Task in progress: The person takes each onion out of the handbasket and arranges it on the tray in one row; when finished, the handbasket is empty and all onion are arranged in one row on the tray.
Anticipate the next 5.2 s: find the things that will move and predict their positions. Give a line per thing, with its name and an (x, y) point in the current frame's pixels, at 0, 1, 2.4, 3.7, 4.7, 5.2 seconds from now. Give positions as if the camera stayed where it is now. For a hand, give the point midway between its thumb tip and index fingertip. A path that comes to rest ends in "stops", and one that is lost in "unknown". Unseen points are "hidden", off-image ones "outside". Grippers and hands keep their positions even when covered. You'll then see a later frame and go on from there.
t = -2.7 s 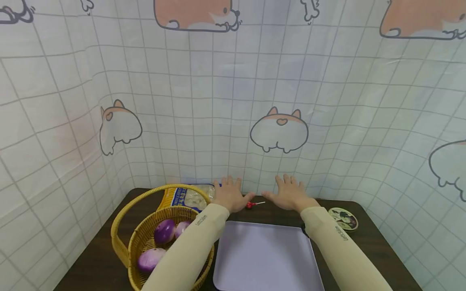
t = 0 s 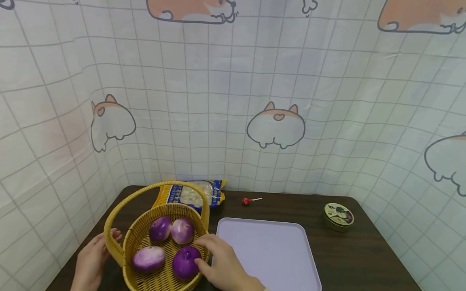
dark purple onion: (186, 263) (184, 263) (180, 265) (192, 245) (225, 231) (225, 237)
left hand: (120, 225) (139, 227) stops
right hand: (196, 247) (184, 255) (180, 259) (191, 238) (225, 224) (225, 231)

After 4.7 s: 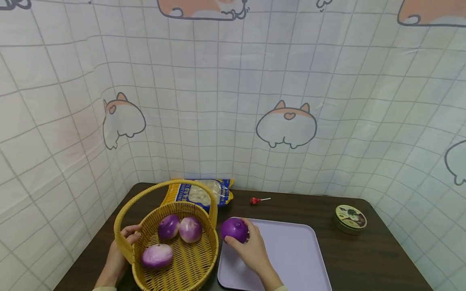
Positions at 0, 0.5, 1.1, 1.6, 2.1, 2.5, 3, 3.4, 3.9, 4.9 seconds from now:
right hand: (233, 224) (233, 231) (231, 233) (233, 234) (239, 226) (229, 223) (198, 243) (186, 255) (178, 252) (164, 255)

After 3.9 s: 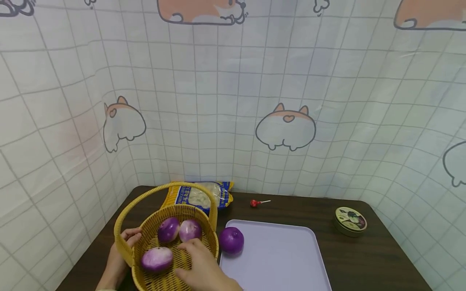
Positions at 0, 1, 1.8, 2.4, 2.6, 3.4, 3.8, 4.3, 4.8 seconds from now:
purple onion with a pale patch: (157, 259) (156, 260) (154, 270) (159, 277) (160, 277) (169, 263) (177, 253) (188, 252) (203, 249)
right hand: (177, 254) (164, 258) (160, 264) (159, 271) (160, 270) (166, 258) (174, 246) (187, 244) (202, 238)

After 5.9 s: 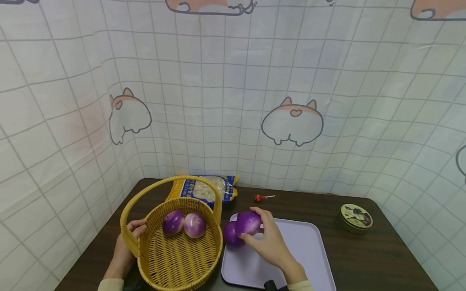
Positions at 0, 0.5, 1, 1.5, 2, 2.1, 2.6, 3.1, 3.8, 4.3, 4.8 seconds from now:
purple onion with a pale patch: (248, 225) (265, 224) (267, 230) (266, 231) (264, 236) (264, 235) (263, 236) (261, 236) (260, 237) stops
right hand: (244, 218) (262, 217) (263, 224) (263, 226) (262, 231) (261, 231) (261, 232) (259, 232) (258, 232) (259, 230) (262, 218)

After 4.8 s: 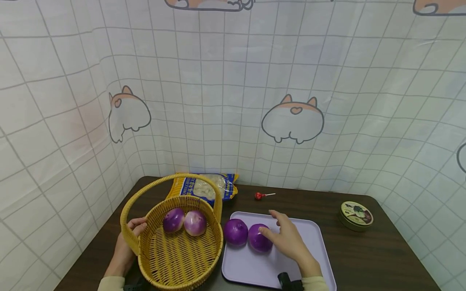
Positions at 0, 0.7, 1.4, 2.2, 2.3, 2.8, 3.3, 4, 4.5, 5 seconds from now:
white and light purple onion: (195, 223) (195, 223) (195, 223) (192, 224) (192, 224) (190, 232) (188, 239) (187, 249) (186, 250) (193, 244)
right hand: (262, 216) (227, 223) (195, 229) (189, 224) (190, 225) (188, 231) (186, 237) (182, 245) (181, 246) (191, 236)

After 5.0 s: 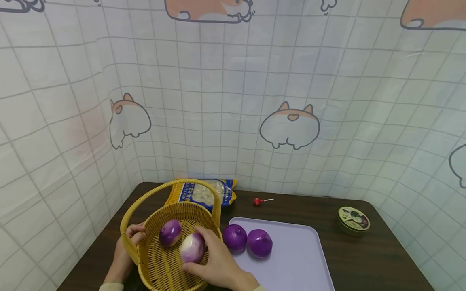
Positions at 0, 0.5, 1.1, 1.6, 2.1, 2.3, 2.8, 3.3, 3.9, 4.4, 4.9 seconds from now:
white and light purple onion: (192, 249) (213, 248) (236, 244) (256, 241) (280, 239) (288, 239) (289, 245) stops
right hand: (190, 240) (209, 242) (235, 237) (254, 235) (278, 233) (287, 233) (286, 238) stops

